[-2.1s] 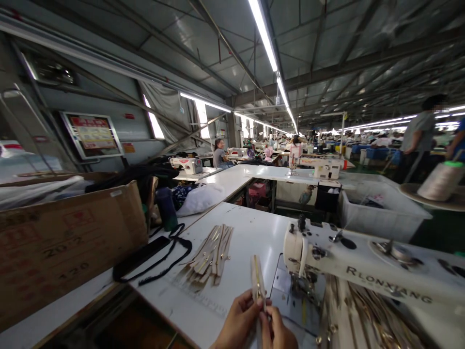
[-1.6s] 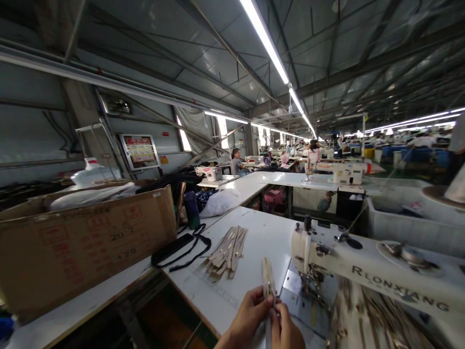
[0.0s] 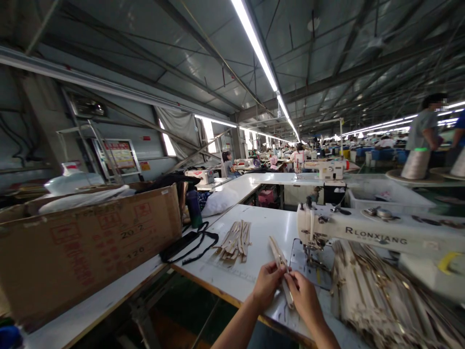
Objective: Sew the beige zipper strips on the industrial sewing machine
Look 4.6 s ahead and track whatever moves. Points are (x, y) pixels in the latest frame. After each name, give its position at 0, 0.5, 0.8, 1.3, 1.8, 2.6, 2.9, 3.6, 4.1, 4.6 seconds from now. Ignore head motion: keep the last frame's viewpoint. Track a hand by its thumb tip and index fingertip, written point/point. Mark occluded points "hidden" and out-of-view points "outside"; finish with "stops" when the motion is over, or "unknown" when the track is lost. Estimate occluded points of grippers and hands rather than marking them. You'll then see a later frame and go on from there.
beige zipper strip: (282, 271) (282, 274) (282, 274) (283, 266) (293, 252) (285, 257) (281, 256) (297, 258) (302, 263) (302, 264)
left hand: (285, 267)/(288, 269) (285, 266)/(288, 268) (285, 266)/(287, 268) (290, 263)/(291, 263) (296, 246)/(299, 250) (287, 237)/(288, 242) (280, 232)/(280, 236) (291, 250)/(293, 246) (299, 260)/(304, 260) (300, 261)/(305, 263)
right hand: (286, 274)/(284, 279) (285, 275)/(284, 280) (285, 274)/(284, 280) (288, 264)/(288, 272) (294, 252)/(295, 260) (285, 260)/(289, 273) (281, 265)/(285, 278) (302, 267)/(301, 272) (310, 273)/(306, 271) (313, 283)/(307, 278)

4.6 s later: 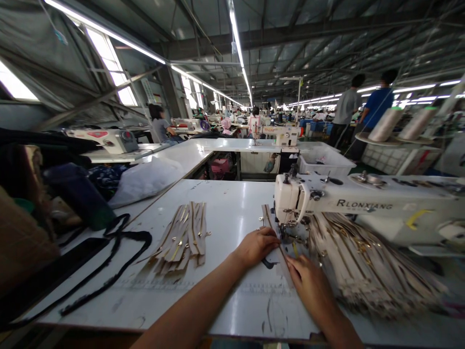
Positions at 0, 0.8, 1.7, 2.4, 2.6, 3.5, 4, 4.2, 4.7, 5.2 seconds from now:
beige zipper strip: (280, 246) (281, 242) (283, 245) (281, 244) (283, 245) (284, 246) (283, 242) (282, 240) (281, 234) (274, 212)
left hand: (279, 245)/(282, 244) (280, 232)/(282, 235) (280, 233)/(283, 234) (278, 244)/(278, 240) (280, 250)/(289, 244) (279, 251)/(287, 249) (281, 248)/(285, 239) (281, 248)/(284, 234) (281, 247)/(282, 229) (280, 250)/(282, 228)
right hand: (293, 265)/(285, 259) (289, 251)/(283, 247) (290, 254)/(283, 249) (291, 258)/(283, 249) (291, 261)/(285, 255) (290, 260)/(287, 263) (287, 253)/(284, 245) (287, 253)/(284, 243) (288, 255)/(283, 250) (287, 258)/(282, 259)

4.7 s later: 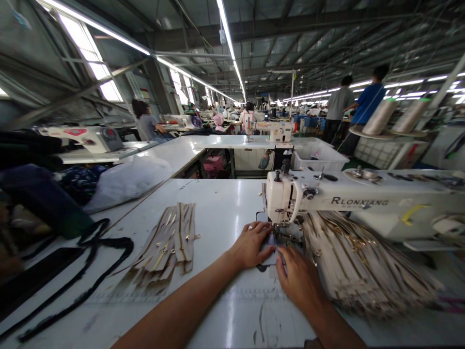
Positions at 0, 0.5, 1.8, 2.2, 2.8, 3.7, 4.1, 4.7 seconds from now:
beige zipper strip: (275, 235) (266, 212) (263, 231) (257, 254) (283, 275) (285, 287) stops
left hand: (274, 249)/(276, 229) (274, 252)/(275, 229) (257, 241)/(261, 236) (252, 219)/(251, 217) (272, 254)/(272, 242) (277, 251)/(283, 252) (278, 250)/(281, 252) (278, 242)/(282, 243)
right hand: (281, 256)/(276, 251) (280, 261)/(276, 261) (279, 262)/(275, 259) (283, 258)/(277, 255) (281, 258)/(277, 259) (284, 255)/(279, 251) (285, 258)/(278, 252) (285, 253)/(278, 244)

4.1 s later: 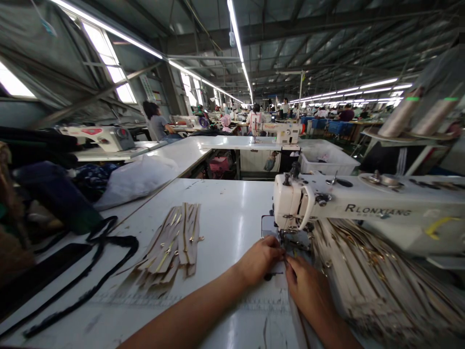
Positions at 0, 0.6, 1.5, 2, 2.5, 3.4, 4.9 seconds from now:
beige zipper strip: (293, 301) (292, 300) (293, 304) (293, 306) (294, 307) (294, 305) (280, 278)
left hand: (285, 257)/(287, 259) (284, 248)/(289, 250) (284, 247)/(287, 250) (284, 254)/(287, 250) (286, 254)/(292, 249) (283, 256)/(293, 258) (280, 254)/(284, 252)
right hand: (292, 266)/(284, 259) (292, 261)/(285, 250) (291, 259)/(284, 249) (290, 258)/(284, 248) (292, 259)/(284, 253) (301, 280)/(288, 274) (288, 259)/(282, 248)

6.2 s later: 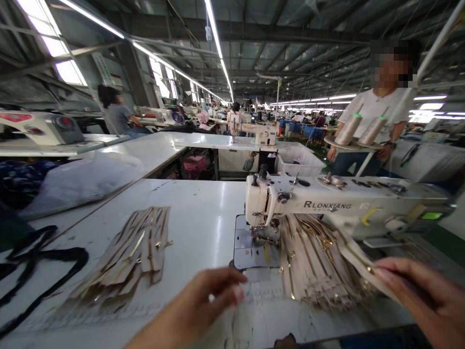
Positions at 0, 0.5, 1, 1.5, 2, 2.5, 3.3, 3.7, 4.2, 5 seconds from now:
beige zipper strip: hidden (254, 276) (242, 247) (230, 255) (247, 249) (250, 252) (251, 247) (251, 246) (251, 247) (254, 250)
left hand: (240, 287)/(243, 281) (254, 275)/(255, 268) (251, 245)/(250, 252) (228, 220)/(229, 226) (247, 246)/(248, 247) (248, 245)/(252, 248) (253, 233)/(255, 238) (252, 230)/(254, 237) (251, 232)/(250, 238) (252, 255)/(254, 246)

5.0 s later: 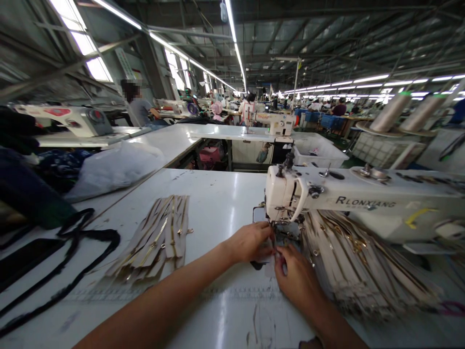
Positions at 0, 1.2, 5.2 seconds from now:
beige zipper strip: (273, 244) (273, 246) (208, 262)
left hand: (272, 250)/(273, 240) (272, 249)/(276, 247) (195, 205)/(194, 181)

